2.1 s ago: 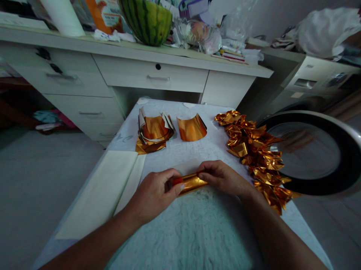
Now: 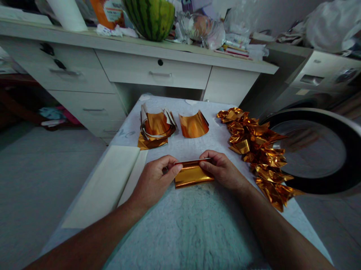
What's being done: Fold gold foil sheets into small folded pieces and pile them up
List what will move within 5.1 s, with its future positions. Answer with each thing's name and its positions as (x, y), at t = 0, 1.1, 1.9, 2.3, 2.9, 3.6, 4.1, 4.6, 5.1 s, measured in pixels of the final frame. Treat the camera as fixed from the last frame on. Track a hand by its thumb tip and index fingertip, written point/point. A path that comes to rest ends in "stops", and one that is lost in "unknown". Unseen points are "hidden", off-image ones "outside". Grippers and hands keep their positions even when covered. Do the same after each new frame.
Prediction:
left hand: (182, 165)/(180, 171) (180, 165)/(180, 169) (179, 164)/(180, 169) (179, 164)/(179, 169) (178, 164)/(179, 170) (178, 164)/(178, 170) (178, 164)/(178, 170) (177, 166)/(177, 172) (174, 170)/(172, 175)

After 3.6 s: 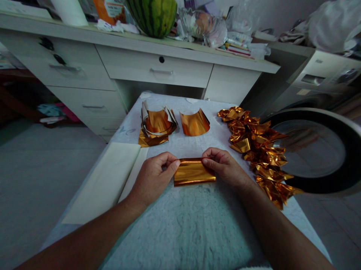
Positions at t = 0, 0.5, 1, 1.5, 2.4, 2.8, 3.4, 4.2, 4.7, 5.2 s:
gold foil sheet with white backing: (193, 172) (193, 172) (193, 173) (189, 175) (186, 175) (184, 176) (184, 177) (184, 176) (185, 176) (189, 177)
left hand: (179, 162)/(179, 167) (179, 162)/(179, 168) (178, 164)/(178, 170) (174, 167)/(173, 173) (180, 168)/(184, 173) (182, 179)/(183, 170) (182, 187)/(182, 170) (174, 176)/(182, 170) (179, 178)/(182, 171) (181, 178)/(185, 171)
right hand: (201, 160)/(205, 163) (201, 161)/(205, 163) (199, 162)/(203, 166) (198, 166)/(198, 160) (193, 171)/(192, 172) (188, 176)/(192, 170) (188, 178)/(192, 171) (182, 179)/(192, 168) (188, 178)/(193, 172) (196, 178)/(195, 178)

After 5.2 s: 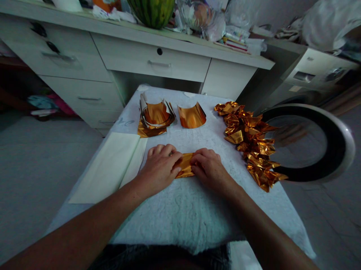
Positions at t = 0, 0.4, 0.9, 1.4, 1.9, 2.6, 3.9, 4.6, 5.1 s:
gold foil sheet with white backing: (186, 165) (187, 166) (187, 166) (187, 165) (189, 165) (190, 165) (188, 158) (186, 148) (185, 157)
left hand: (179, 166)/(182, 160) (180, 166)/(185, 164) (180, 171)/(182, 175) (174, 175)/(180, 174) (171, 176)/(181, 172) (177, 177)/(181, 173) (180, 154)/(179, 151) (172, 154)/(176, 152) (176, 168)/(177, 168)
right hand: (193, 166)/(191, 166) (192, 169)/(193, 166) (192, 169)/(192, 166) (182, 173)/(191, 165) (193, 173)/(198, 160) (209, 169)/(206, 162) (196, 151)/(198, 154) (202, 154)/(195, 152) (196, 166)/(195, 167)

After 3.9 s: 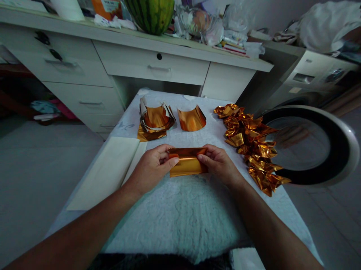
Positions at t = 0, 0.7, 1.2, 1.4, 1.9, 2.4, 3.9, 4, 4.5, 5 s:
gold foil sheet with white backing: (188, 162) (186, 152) (185, 161) stops
left hand: (180, 158)/(179, 155) (171, 158)/(176, 156) (176, 173)/(177, 172) (177, 173)/(177, 175) (176, 167)/(174, 171) (172, 165)/(169, 171) (168, 168)/(170, 168) (168, 168)/(170, 168) (172, 165)/(169, 170) (171, 165)/(168, 172)
right hand: (196, 155)/(198, 157) (202, 158)/(195, 155) (196, 169)/(196, 171) (196, 169)/(195, 171) (196, 164)/(197, 168) stops

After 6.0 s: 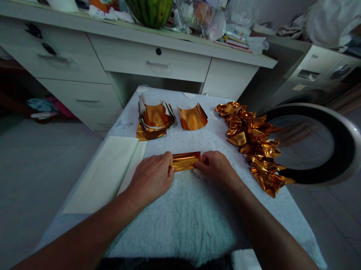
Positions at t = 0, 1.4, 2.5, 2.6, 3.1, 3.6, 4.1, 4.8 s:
left hand: (170, 167)/(170, 168) (170, 169)/(172, 170) (177, 167)/(171, 169) (179, 168)/(171, 169) (169, 168)/(171, 163) (168, 168)/(169, 154) (167, 169)/(171, 160) (173, 161)/(173, 162)
right hand: (197, 163)/(203, 168) (188, 165)/(195, 158) (187, 167)/(185, 167) (186, 167)/(185, 167) (185, 168)/(185, 166) (202, 164)/(205, 155) (202, 165)/(200, 156) (201, 164)/(204, 161)

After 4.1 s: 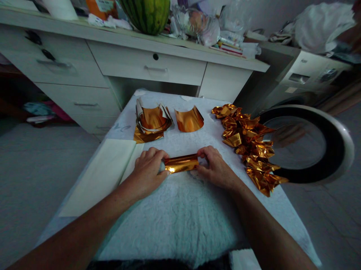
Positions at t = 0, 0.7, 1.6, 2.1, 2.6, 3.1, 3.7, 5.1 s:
gold foil sheet with white backing: (181, 164) (186, 159) (181, 157) (184, 152) (176, 143) (181, 153) (182, 162) (186, 166)
left hand: (165, 170)/(168, 161) (170, 162)/(170, 163) (168, 152)/(161, 148) (178, 166)/(184, 163) (187, 168)/(185, 158) (171, 152)/(174, 147) (170, 160)/(166, 147) (185, 188)/(189, 169)
right hand: (199, 167)/(197, 157) (198, 165)/(200, 162) (196, 159)/(198, 159) (196, 153)/(201, 155) (187, 164)/(184, 156) (194, 159)/(189, 158) (195, 156)/(199, 146) (201, 185)/(196, 167)

